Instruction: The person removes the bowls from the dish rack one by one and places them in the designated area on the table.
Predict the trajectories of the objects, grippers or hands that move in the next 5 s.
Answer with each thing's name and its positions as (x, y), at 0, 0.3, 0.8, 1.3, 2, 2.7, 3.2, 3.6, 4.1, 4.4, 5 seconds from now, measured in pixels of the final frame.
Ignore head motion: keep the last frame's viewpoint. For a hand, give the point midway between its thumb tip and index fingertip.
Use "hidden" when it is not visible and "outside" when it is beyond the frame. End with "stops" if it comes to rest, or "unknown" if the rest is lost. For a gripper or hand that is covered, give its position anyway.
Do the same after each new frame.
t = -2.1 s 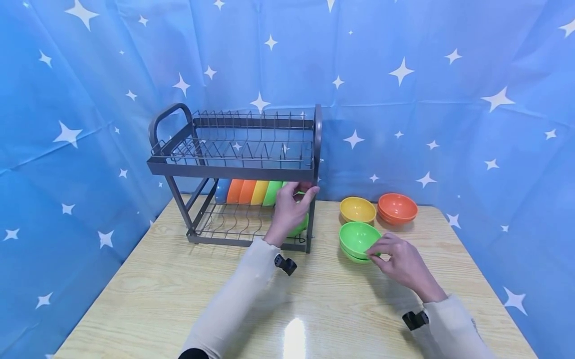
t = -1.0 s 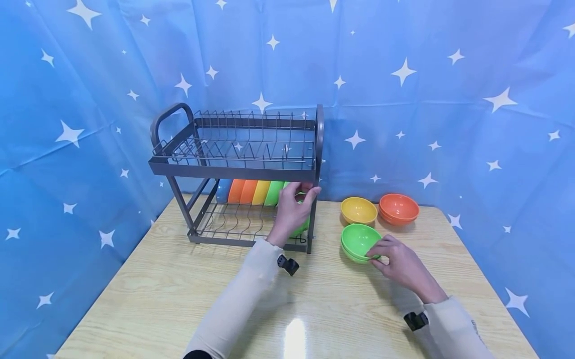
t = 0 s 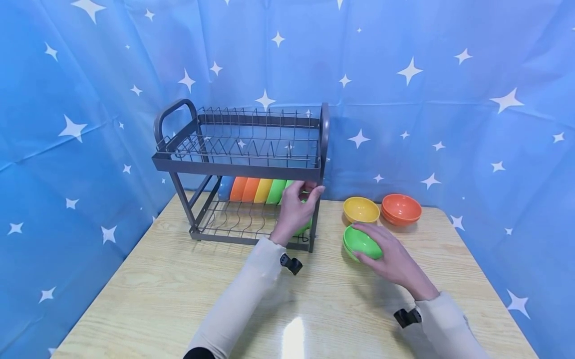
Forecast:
left hand: (328, 188) (329, 188) (329, 188) (325, 185) (302, 191) (306, 207) (308, 215) (305, 214) stops
right hand: (360, 241) (352, 231) (343, 211) (337, 197) (329, 181) stops

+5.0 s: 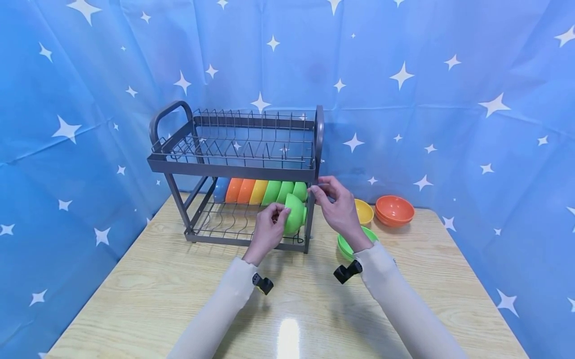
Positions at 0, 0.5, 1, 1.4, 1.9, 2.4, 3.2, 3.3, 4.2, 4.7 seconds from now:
green plastic bowl: (292, 213) (290, 209) (291, 210) (289, 212) (291, 215) (295, 223) (315, 235) (317, 235) (326, 235) (344, 222)
left hand: (297, 211) (297, 213) (293, 219) (293, 229) (295, 239) (298, 249) (310, 259) (311, 259) (321, 252) (311, 219)
right hand: (321, 184) (321, 184) (320, 184) (320, 185) (321, 185) (329, 196) (338, 258) (340, 259) (346, 259) (362, 246)

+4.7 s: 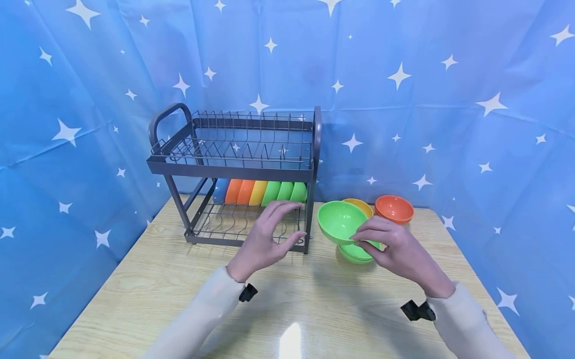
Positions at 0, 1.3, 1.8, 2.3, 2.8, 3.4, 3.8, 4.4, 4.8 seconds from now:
green plastic bowl: (342, 221) (357, 233) (360, 237) stops
left hand: (309, 219) (323, 190) (323, 190) (323, 190) (323, 190) (323, 190) (323, 190) (322, 189) (308, 186)
right hand: (361, 245) (374, 251) (375, 256) (374, 257) (373, 257) (358, 252) (345, 239) (330, 214) (328, 203)

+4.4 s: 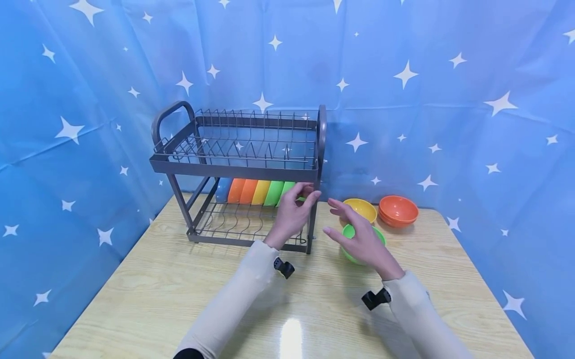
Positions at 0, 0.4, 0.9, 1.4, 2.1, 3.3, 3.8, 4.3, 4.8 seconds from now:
blue plastic bowl: (223, 189) (223, 189) (223, 189) (223, 189) (223, 189) (224, 189) (223, 187) (224, 182) (231, 173)
left hand: (326, 189) (312, 186) (284, 173) (249, 164) (231, 175) (225, 183) (223, 180) (224, 179) (230, 181)
right hand: (334, 215) (332, 203) (327, 193) (323, 189) stops

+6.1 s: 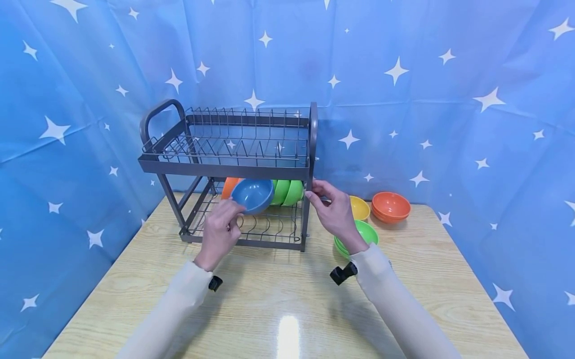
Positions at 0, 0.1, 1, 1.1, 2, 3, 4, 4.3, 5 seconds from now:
blue plastic bowl: (252, 195) (255, 197) (279, 214) (282, 216) (304, 237) (319, 237) (364, 217) (381, 215) (402, 224)
left hand: (246, 212) (246, 216) (262, 235) (264, 236) (287, 249) (309, 250) (308, 194) (312, 190) (319, 185)
right hand: (313, 189) (313, 189) (318, 191) (320, 194) (328, 260) (343, 262) (377, 241) (393, 237) (411, 245)

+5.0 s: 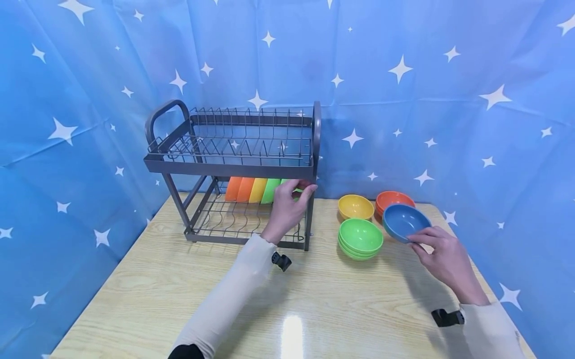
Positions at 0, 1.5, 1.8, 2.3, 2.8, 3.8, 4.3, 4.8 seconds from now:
blue plastic bowl: (406, 223) (406, 246) stops
left hand: (323, 185) (322, 185) (322, 185) (322, 186) (321, 186) (321, 185) (321, 185) (305, 178)
right hand: (416, 245) (415, 266) (413, 263) (411, 244) (394, 231) (345, 212) (334, 195) (326, 178)

